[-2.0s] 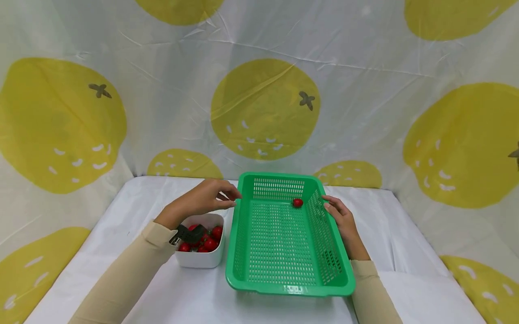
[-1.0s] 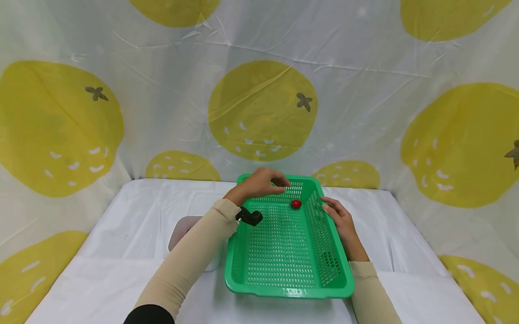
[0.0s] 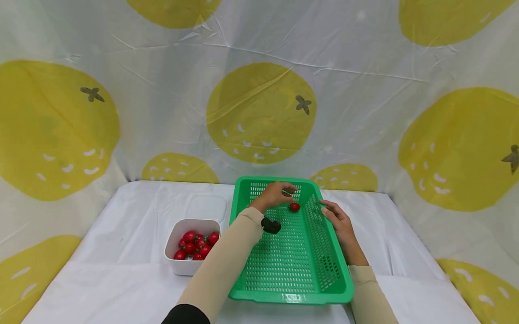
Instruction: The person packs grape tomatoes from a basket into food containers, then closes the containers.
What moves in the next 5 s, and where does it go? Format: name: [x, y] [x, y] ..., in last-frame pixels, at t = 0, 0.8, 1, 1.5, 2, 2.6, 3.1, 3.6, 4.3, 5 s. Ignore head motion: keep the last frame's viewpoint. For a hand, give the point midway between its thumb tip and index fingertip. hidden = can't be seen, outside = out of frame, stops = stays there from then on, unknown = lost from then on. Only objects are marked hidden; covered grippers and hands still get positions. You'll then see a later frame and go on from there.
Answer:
red grape tomato: [294, 207] [294, 207] [296, 209] [297, 215] [300, 219] [300, 218] [300, 219] [301, 221] [300, 216] [306, 205]
left hand: [302, 195] [302, 203] [302, 206] [304, 212] [306, 218] [306, 219] [307, 220] [308, 223] [308, 218] [314, 208]

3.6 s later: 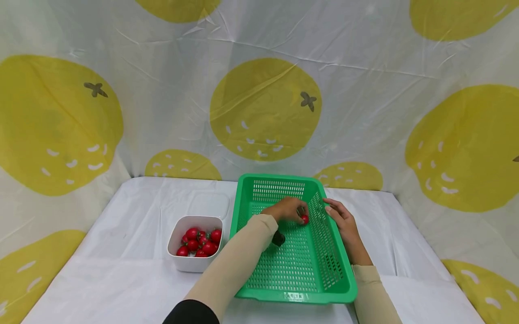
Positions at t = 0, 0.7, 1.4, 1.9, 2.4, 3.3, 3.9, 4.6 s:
red grape tomato: [305, 220] [303, 214] [309, 203] [308, 198] [296, 197] [263, 198] [224, 211] [205, 221]
left hand: [311, 221] [312, 217] [318, 206] [317, 201] [304, 196] [270, 199] [230, 212] [211, 222]

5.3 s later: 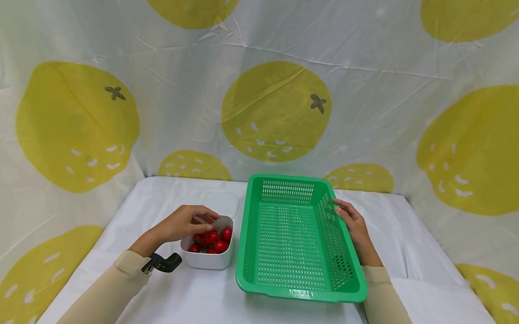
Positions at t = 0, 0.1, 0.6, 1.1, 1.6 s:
left hand: [220, 225] [219, 225] [217, 225] [209, 221] [203, 210]
right hand: [341, 204] [341, 204] [344, 205] [369, 198] [341, 181]

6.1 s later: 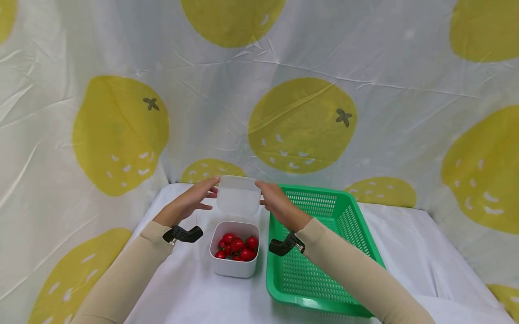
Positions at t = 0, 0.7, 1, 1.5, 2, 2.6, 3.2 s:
translucent container lid: [238, 195] [239, 208] [237, 219] [235, 237] stops
left hand: [224, 182] [220, 200] [215, 210] [212, 226] [214, 230] [231, 238] [227, 241]
right hand: [262, 183] [267, 202] [265, 215] [261, 229] [258, 235] [251, 240] [255, 249]

